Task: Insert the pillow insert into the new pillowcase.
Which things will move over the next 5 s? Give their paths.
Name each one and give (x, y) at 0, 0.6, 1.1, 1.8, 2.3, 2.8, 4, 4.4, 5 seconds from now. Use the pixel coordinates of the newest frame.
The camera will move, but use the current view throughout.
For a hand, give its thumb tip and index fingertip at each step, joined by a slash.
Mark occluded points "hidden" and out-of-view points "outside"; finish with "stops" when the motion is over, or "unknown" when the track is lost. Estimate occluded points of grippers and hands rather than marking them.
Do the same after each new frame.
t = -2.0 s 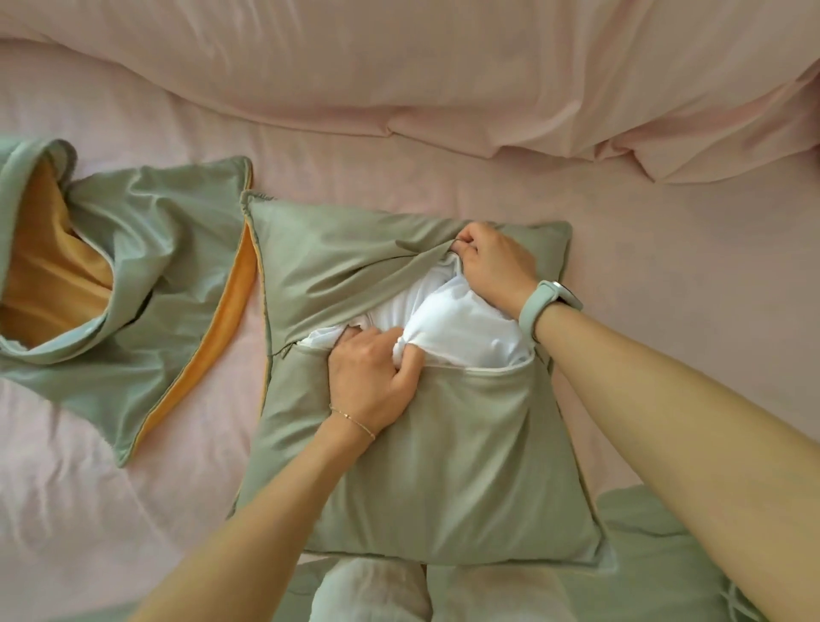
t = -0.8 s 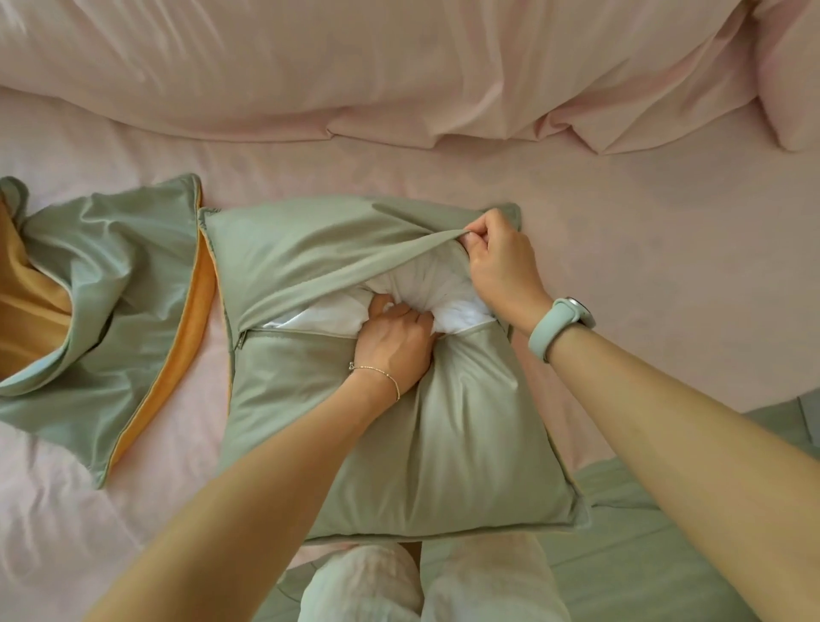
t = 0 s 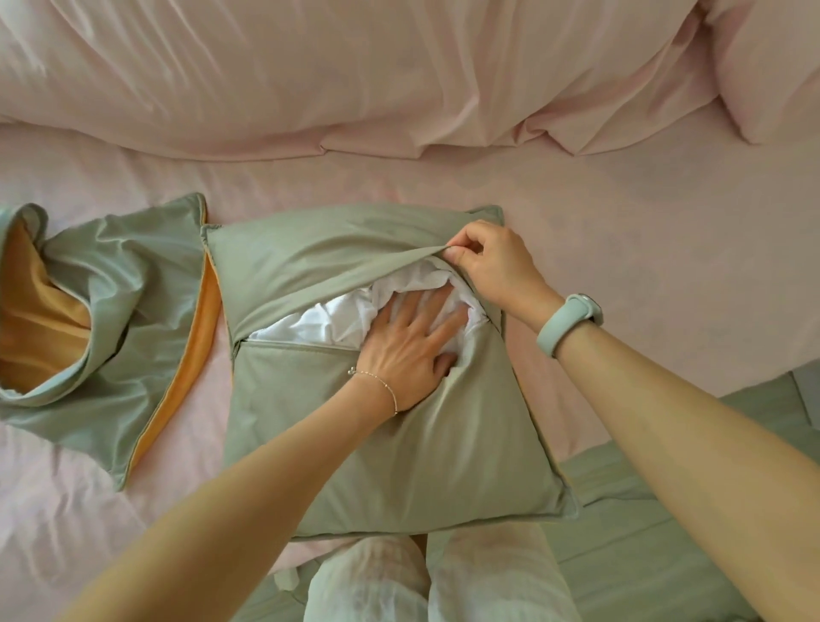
green and orange pillowcase: (384, 375) (382, 372) (363, 384) (356, 399) (338, 413) (349, 411) (393, 400) (379, 391) (308, 332)
white pillow insert: (372, 314) (374, 323) (343, 346) (339, 386) (323, 361) (335, 449) (386, 427) (372, 395) (352, 483)
left hand: (446, 345)/(448, 306) (451, 340)/(432, 365) (340, 385)/(327, 343) (304, 400)/(283, 406) (312, 386)/(290, 382) (226, 388)/(217, 366) (299, 336)/(289, 346) (278, 293)/(276, 308) (238, 301)/(157, 187)
right hand: (447, 246)/(446, 252) (462, 252)/(458, 259) (358, 308)/(349, 303) (363, 402)/(396, 412) (345, 348)/(345, 316) (359, 430)/(338, 398) (298, 302)/(331, 299) (267, 242)/(282, 246) (256, 165)/(212, 75)

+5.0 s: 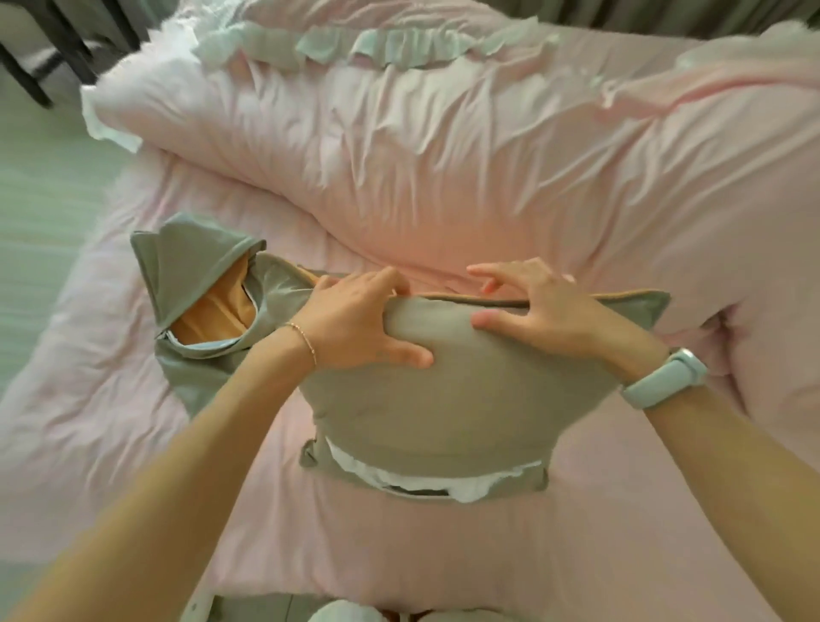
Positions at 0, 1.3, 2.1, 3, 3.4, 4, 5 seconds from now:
green and orange pillowcase: (448, 391) (457, 369) (490, 398) (363, 355) (415, 330) (397, 382) (395, 452)
white pillow insert: (436, 482) (562, 348) (567, 410) hidden hidden (408, 345) (411, 436)
left hand: (442, 362)/(412, 295) (379, 325)/(386, 352) (443, 399)/(437, 424) (377, 286)/(358, 303) (415, 327)/(396, 277) (405, 396)/(381, 380) (380, 549)/(379, 537)
right hand: (468, 311)/(461, 267) (464, 342)/(463, 296) (463, 437)/(458, 415) (466, 266)/(450, 234) (427, 366)/(457, 282) (400, 392)/(425, 387) (416, 546)/(429, 538)

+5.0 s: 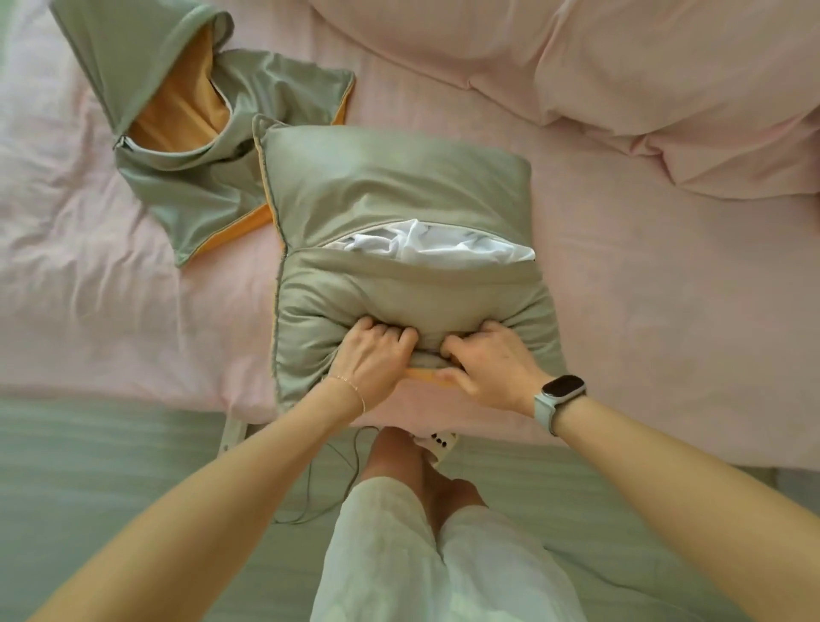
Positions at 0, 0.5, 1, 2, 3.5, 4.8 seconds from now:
green and orange pillowcase: (410, 263) (410, 264) (407, 255) (409, 263) (405, 216) (405, 224)
white pillow insert: (429, 244) (425, 201) (426, 253) (431, 214) (428, 184) (427, 235)
left hand: (395, 366)/(394, 351) (405, 301)/(394, 304) (404, 311)/(394, 309) (402, 310)/(404, 292) (409, 209)/(384, 191) (411, 246)/(394, 246)
right hand: (435, 357)/(450, 353) (460, 333)/(457, 313) (429, 319)/(445, 317) (469, 329)/(460, 303) (435, 221)/(452, 192) (442, 267)/(436, 259)

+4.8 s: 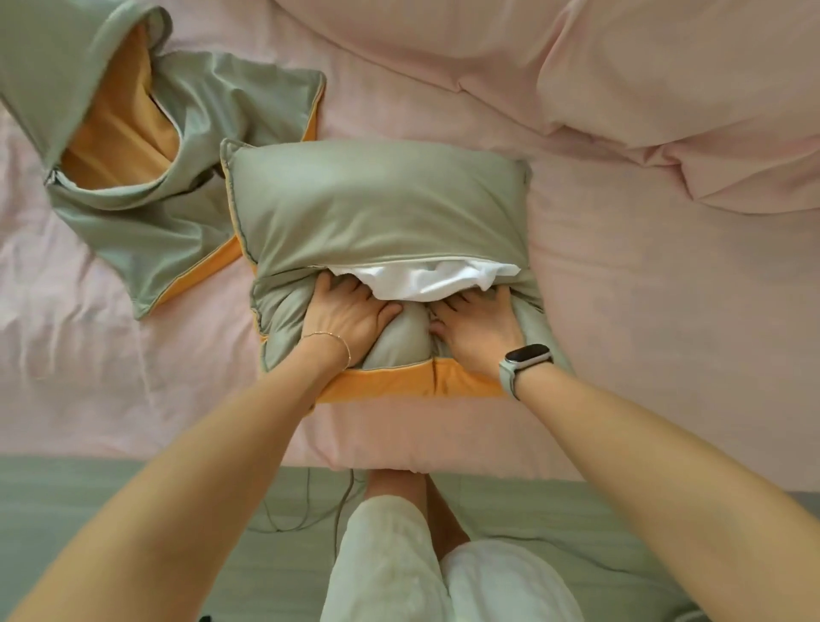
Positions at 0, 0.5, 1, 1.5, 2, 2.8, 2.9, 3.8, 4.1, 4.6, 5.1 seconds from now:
green and orange pillowcase: (391, 267) (402, 345) (395, 335) (396, 336) (425, 339) (431, 291) (426, 286) (498, 340) (553, 359) (550, 335) (538, 325)
white pillow insert: (416, 278) (423, 308) (394, 309) (426, 329) (408, 205) (461, 240) (462, 246) (499, 327) (549, 344) (536, 355) (540, 315)
left hand: (398, 298)/(380, 287) (385, 397)/(394, 364) (389, 346)/(365, 311) (378, 350)/(377, 339) (370, 263)/(366, 267) (489, 350)/(518, 285) (487, 345)/(491, 291) (618, 235)/(556, 236) (611, 280)/(555, 263) (562, 257)/(570, 213) (543, 235)/(539, 220)
right hand: (433, 317)/(427, 301) (468, 415)/(459, 386) (417, 340)/(414, 294) (484, 366)/(481, 332) (498, 177)/(491, 160) (494, 362)/(526, 300) (494, 358)/(522, 302) (655, 312)/(677, 282) (633, 273)/(638, 237) (600, 254)/(626, 228) (575, 236)/(581, 226)

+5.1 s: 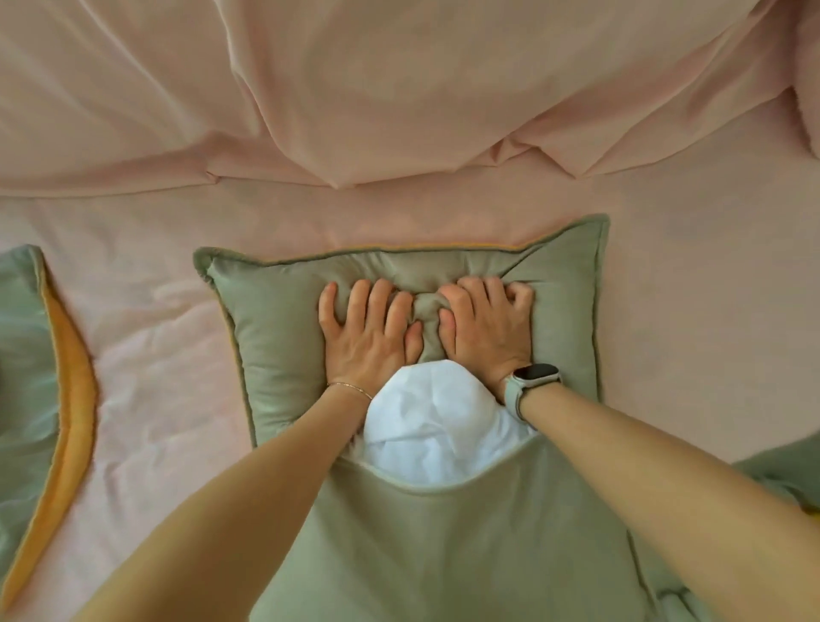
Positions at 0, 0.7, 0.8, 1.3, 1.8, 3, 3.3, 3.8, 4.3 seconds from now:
green and orange pillowcase: (436, 442) (438, 475) (438, 490) (441, 561) (440, 491) (435, 492) (430, 488) (446, 443) (444, 503)
white pillow insert: (436, 426) (432, 416) (427, 486) outside (426, 522) (428, 522) (430, 514) (419, 329) (439, 468)
left hand: (406, 313)/(395, 294) (413, 294)/(399, 259) (412, 347)/(397, 287) (430, 444)/(408, 389) (399, 412)/(394, 374) (405, 418)/(403, 366) (412, 445)/(405, 400) (410, 283)/(412, 236) (420, 373)/(416, 297)
right hand: (443, 300)/(447, 282) (460, 282)/(464, 230) (457, 337)/(462, 264) (497, 443)/(498, 384) (454, 426)/(443, 349) (454, 442)/(446, 363) (470, 475)/(452, 393) (445, 282)/(434, 242) (467, 372)/(454, 305)

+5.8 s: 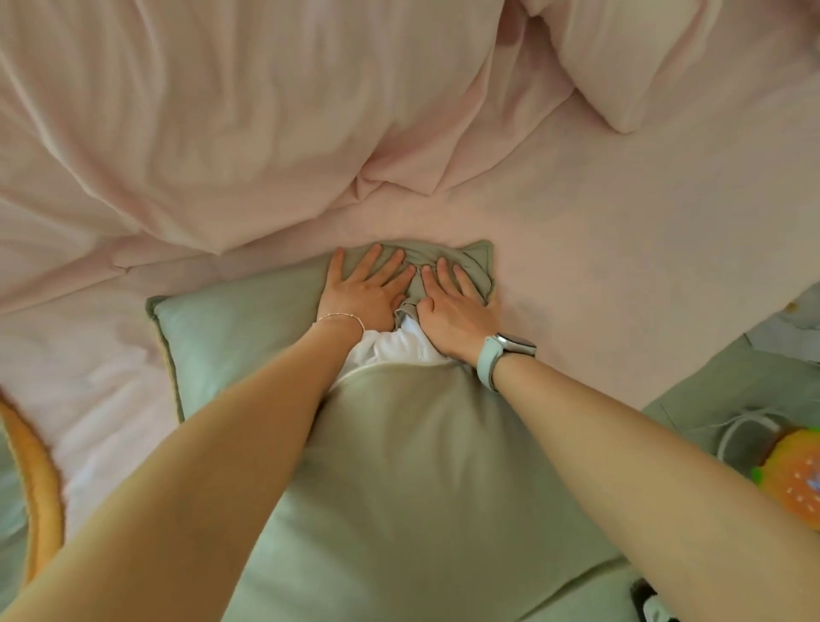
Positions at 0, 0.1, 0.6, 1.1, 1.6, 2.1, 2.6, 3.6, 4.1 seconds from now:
green and orange pillowcase: (397, 430) (389, 443) (365, 502) (363, 475) (374, 425) (358, 510) (336, 525) (363, 462) (339, 515)
white pillow insert: (395, 349) (389, 383) (355, 544) (362, 489) (383, 359) (332, 531) (327, 572) (325, 418) (323, 538)
left hand: (405, 293)/(413, 256) (408, 304)/(414, 273) (419, 398)/(392, 394) (402, 381)/(400, 352) (411, 287)/(412, 270) (234, 403)/(222, 349) (228, 468)/(227, 428) (254, 368)/(256, 351) (223, 443)/(222, 401)
right hand: (427, 295)/(425, 262) (435, 311)/(429, 275) (446, 428)/(460, 356) (429, 392)/(434, 348) (427, 292)/(433, 264) (296, 391)/(291, 329) (264, 471)/(277, 406) (267, 353)/(263, 322) (285, 409)/(269, 374)

